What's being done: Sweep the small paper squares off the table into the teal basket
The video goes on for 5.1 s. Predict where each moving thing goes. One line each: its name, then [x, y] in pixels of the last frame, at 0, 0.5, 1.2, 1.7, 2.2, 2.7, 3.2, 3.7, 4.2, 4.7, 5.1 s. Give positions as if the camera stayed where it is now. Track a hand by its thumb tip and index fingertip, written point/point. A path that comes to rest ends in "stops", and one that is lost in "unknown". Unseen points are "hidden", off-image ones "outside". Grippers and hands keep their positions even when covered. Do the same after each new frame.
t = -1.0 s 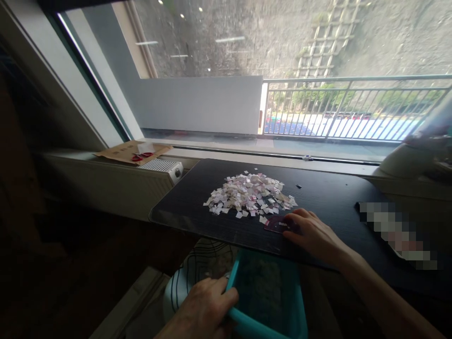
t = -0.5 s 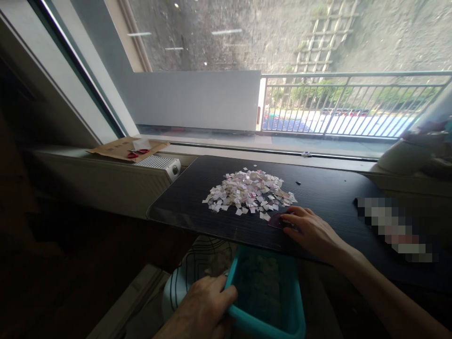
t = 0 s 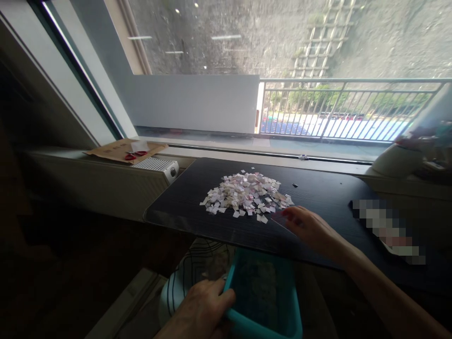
teal plastic basket: [263, 296] [262, 295] [266, 293] [267, 293] [267, 294] [273, 298] [284, 299] [293, 300] [277, 298] [262, 293] [259, 291]
translucent pink plastic card: [282, 219] [276, 219] [268, 225] [281, 211] [276, 218] [275, 252] [262, 221] [256, 232] [278, 244] [259, 207] [254, 208]
left hand: [221, 322]/[228, 314] [221, 321]/[229, 314] [225, 320]/[233, 312] [228, 321]/[235, 313] [227, 318]/[235, 312] [233, 319]/[240, 314] [248, 324]/[251, 317] [259, 326]/[260, 318] [238, 319]/[242, 316] [217, 321]/[226, 314] [218, 320]/[225, 315]
right hand: [285, 221]/[280, 216] [283, 221]/[276, 216] [278, 224]/[269, 222] [283, 218]/[274, 213] [282, 220]/[272, 219] [286, 249]/[273, 247] [270, 221]/[260, 219] [264, 233]/[253, 232] [289, 242]/[276, 243] [264, 211]/[257, 207] [261, 210]/[254, 207]

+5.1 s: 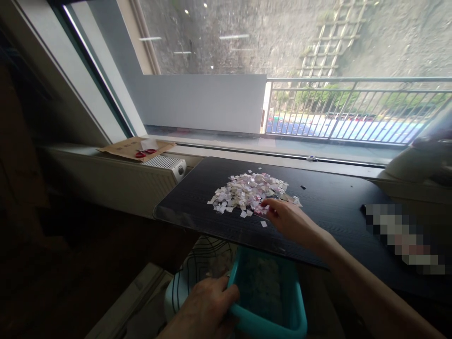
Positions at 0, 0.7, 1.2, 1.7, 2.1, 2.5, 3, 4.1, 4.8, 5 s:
teal plastic basket: [266, 292] [265, 292] [266, 291] [264, 291] [294, 302] [296, 304] [285, 297] [266, 295] [268, 291] [267, 291]
translucent pink plastic card: [263, 208] [277, 222] [278, 212] [271, 240] [268, 221] [258, 231] [262, 232] [264, 239] [280, 208] [277, 213]
left hand: [225, 318]/[232, 313] [225, 317]/[233, 311] [225, 316]/[234, 309] [226, 313]/[233, 308] outside/[257, 326] [261, 335]/[262, 322] [248, 326]/[250, 318] [225, 314]/[233, 310] [228, 315]/[234, 306] [227, 317]/[234, 307]
right hand: [270, 210]/[262, 207] [288, 223]/[277, 220] [283, 218]/[275, 214] [283, 241]/[271, 239] [276, 225]/[267, 221] [267, 236]/[258, 233] [271, 236]/[261, 232] [271, 231]/[261, 231] [287, 213]/[278, 210] [286, 215]/[277, 211]

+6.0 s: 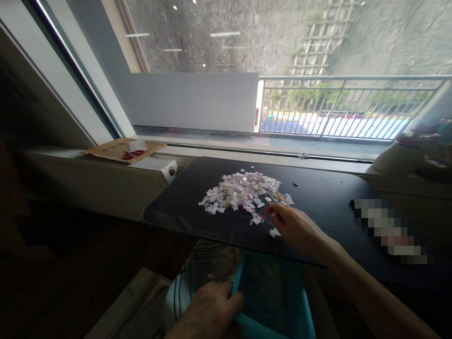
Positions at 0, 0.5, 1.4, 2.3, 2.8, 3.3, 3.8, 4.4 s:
teal plastic basket: [273, 297] [274, 297] [289, 301] [288, 304] [279, 300] [288, 303] stops
translucent pink plastic card: [267, 215] [269, 228] [268, 222] [295, 237] [282, 232] [285, 243] [299, 265] [269, 228]
left hand: [231, 328]/[235, 313] [234, 332]/[240, 319] [250, 338]/[253, 320] [246, 335]/[249, 322] [235, 322]/[243, 315] [246, 328]/[251, 321] [251, 324]/[253, 319] [249, 335]/[252, 321]
right hand: [273, 217]/[267, 217] [280, 229]/[270, 228] [279, 224]/[271, 223] [302, 233]/[292, 233] [296, 236]/[285, 236] [298, 247]/[287, 248] [307, 257]/[296, 262] [280, 230]/[271, 231]

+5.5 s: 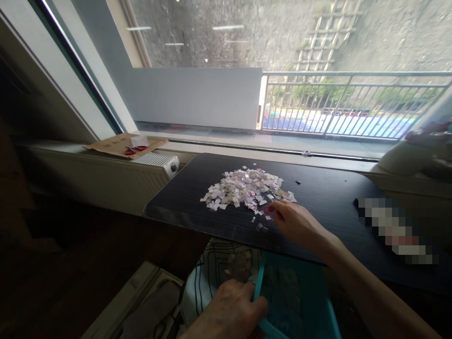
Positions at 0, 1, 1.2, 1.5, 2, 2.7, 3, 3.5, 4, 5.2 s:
translucent pink plastic card: [268, 210] [269, 206] [266, 210] [280, 207] [264, 219] [266, 236] [267, 230] [253, 243] [259, 220] [281, 215]
left hand: [257, 338]/[257, 319] [256, 331]/[255, 317] [253, 332]/[252, 316] [255, 329]/[254, 315] [253, 336]/[254, 318] [255, 335]/[258, 319] [255, 333]/[258, 317] [256, 333]/[256, 319] [255, 334]/[256, 319] [250, 329]/[253, 314]
right hand: [277, 215]/[270, 215] [276, 207]/[268, 207] [276, 212]/[268, 213] [287, 209]/[279, 209] [273, 218]/[265, 219] [279, 235]/[269, 235] [276, 233]/[268, 233] [263, 239]/[254, 241] [267, 226]/[258, 226] [286, 219]/[280, 219]

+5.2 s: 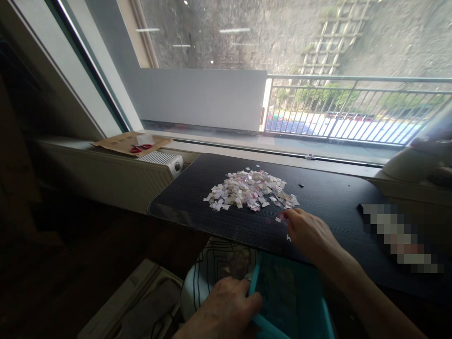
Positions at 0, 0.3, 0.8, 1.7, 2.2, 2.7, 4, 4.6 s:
teal plastic basket: [290, 299] [290, 299] [290, 301] [268, 292] [272, 289] [270, 289] [294, 303] [283, 298]
translucent pink plastic card: [283, 218] [269, 222] [256, 239] [283, 245] [291, 218] [298, 229] [285, 236] [293, 218]
left hand: [249, 330]/[253, 316] [252, 331]/[255, 318] [254, 332]/[256, 319] [222, 317]/[232, 307] [229, 310]/[236, 301] [228, 307]/[236, 300] [257, 337]/[256, 316] [242, 326]/[246, 315]
right hand: [287, 222]/[281, 221] [277, 225]/[271, 225] [264, 243]/[257, 250] [292, 240]/[279, 244] [300, 222]/[290, 220] [307, 229]/[295, 227] [294, 238]/[287, 237] [302, 222]/[292, 217]

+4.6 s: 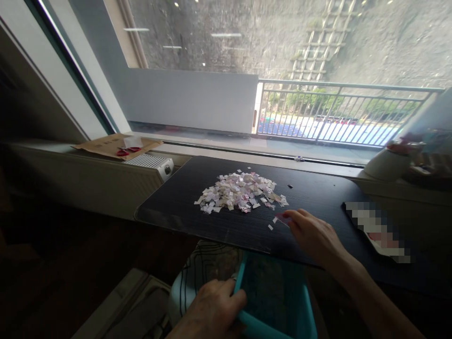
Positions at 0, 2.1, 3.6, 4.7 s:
translucent pink plastic card: [282, 218] [284, 206] [269, 222] [283, 233]
right hand: [291, 222]/[282, 218] [289, 206]/[282, 206] [279, 225]/[270, 225] [292, 236]/[281, 234]

